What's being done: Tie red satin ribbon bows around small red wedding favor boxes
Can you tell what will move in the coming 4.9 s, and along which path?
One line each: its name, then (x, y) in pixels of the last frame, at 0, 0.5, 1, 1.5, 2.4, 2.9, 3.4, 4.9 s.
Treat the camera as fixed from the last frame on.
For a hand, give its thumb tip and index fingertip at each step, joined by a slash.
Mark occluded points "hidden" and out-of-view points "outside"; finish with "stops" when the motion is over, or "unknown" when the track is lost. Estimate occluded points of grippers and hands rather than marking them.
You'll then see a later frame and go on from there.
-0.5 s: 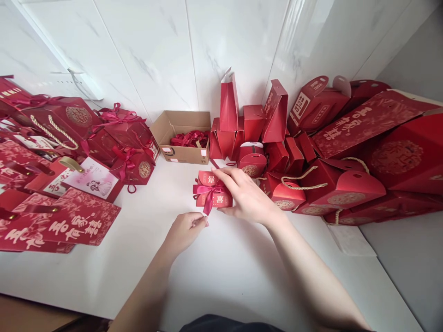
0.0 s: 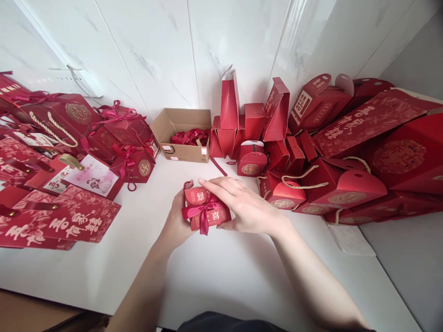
small red favor box with satin bow: (206, 207) (203, 201) (206, 200) (212, 206) (221, 215) (219, 213) (214, 211) (208, 209)
right hand: (218, 224)/(201, 180) (232, 194)/(225, 191) (246, 196)/(237, 200) (243, 186)/(238, 194) (226, 199)/(227, 205) (233, 189)/(232, 191) (212, 231)/(210, 224) (219, 242)/(213, 253)

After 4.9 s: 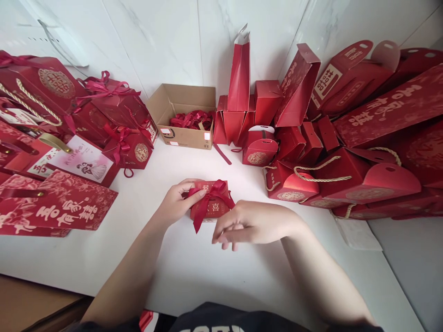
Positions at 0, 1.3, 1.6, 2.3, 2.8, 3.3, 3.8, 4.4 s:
small red favor box with satin bow: (210, 200) (219, 212) (220, 212) (220, 212) (216, 214) (217, 213) (218, 214) (220, 217)
left hand: (207, 190)/(210, 190) (215, 217)/(209, 212) (213, 214)/(205, 213) (210, 213)/(204, 216) (196, 209)/(202, 212) (190, 210)/(192, 220) (198, 218)/(183, 229) (206, 233)/(188, 240)
right hand: (224, 238)/(217, 248) (226, 198)/(231, 206) (228, 197)/(232, 205) (228, 198)/(232, 206) (226, 201)/(231, 208) (224, 200)/(227, 206) (222, 199)/(223, 205) (225, 204)/(229, 211)

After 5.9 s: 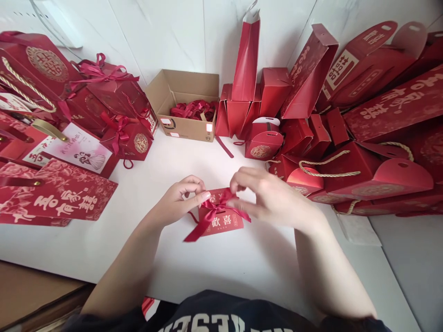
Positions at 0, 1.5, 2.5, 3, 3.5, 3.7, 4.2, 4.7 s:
small red favor box with satin bow: (220, 211) (218, 204) (220, 204) (218, 204) (219, 202) (215, 193) stops
left hand: (209, 194)/(200, 207) (208, 196)/(191, 211) (212, 202)/(199, 206) (208, 193)/(194, 205) (206, 189)/(194, 204) (203, 183)/(197, 199) (203, 184)/(192, 198) (203, 184)/(192, 197)
right hand: (233, 198)/(236, 195) (229, 198)/(244, 205) (228, 183)/(225, 187) (229, 195)/(236, 204) (231, 189)/(233, 194) (229, 187)/(232, 182) (230, 184)/(243, 195) (236, 195)/(250, 199)

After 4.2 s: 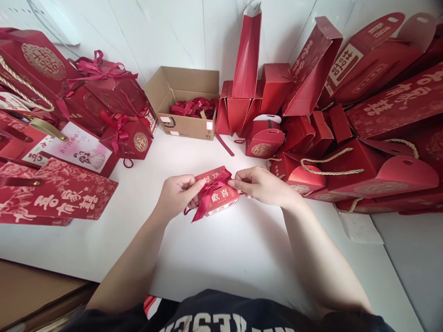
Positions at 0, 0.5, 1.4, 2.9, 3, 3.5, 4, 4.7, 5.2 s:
small red favor box with satin bow: (216, 192) (218, 194) (219, 197) (222, 197) (222, 197) (219, 201) (217, 202) (213, 206) (215, 208)
left hand: (204, 183)/(193, 197) (204, 182)/(193, 196) (209, 186)/(189, 200) (210, 185)/(197, 198) (209, 185)/(197, 198) (210, 190)/(188, 196) (212, 202)/(194, 201) (206, 215)/(203, 185) (202, 218)/(207, 177)
right hand: (230, 183)/(244, 193) (237, 194)/(251, 198) (226, 187)/(228, 192) (223, 193)/(221, 193) (223, 192)/(222, 192) (225, 184)/(227, 189) (224, 190)/(235, 198) (228, 174)/(220, 184) (258, 158)/(249, 166)

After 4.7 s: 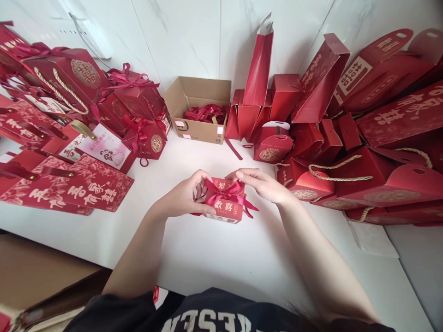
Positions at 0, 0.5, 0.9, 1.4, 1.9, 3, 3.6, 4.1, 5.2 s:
small red favor box with satin bow: (224, 200) (224, 200) (184, 160) (134, 109) (126, 111) stops
small red favor box with rounded flaps and cord: (273, 144) (273, 144) (273, 144) (273, 144) (273, 140) (237, 190) (250, 145) (249, 159) (238, 193)
right hand: (237, 173)/(230, 183) (267, 159)/(258, 167) (271, 162)/(264, 170) (269, 168)/(265, 176) (419, 161)/(398, 166) (257, 184)/(262, 195) (295, 168)/(268, 156) (290, 171)/(271, 172) (251, 182)/(251, 179)

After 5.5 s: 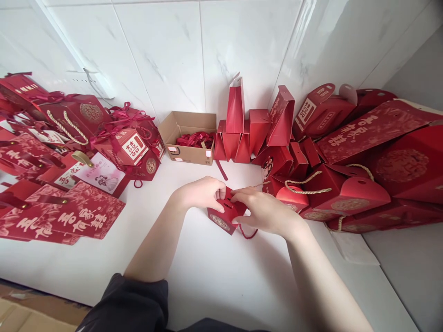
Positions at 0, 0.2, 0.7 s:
left hand: (222, 211)/(221, 202) (224, 210)/(224, 201) (213, 181)/(206, 178)
right hand: (236, 216)/(235, 209) (235, 217)/(232, 208) (242, 211)/(223, 195)

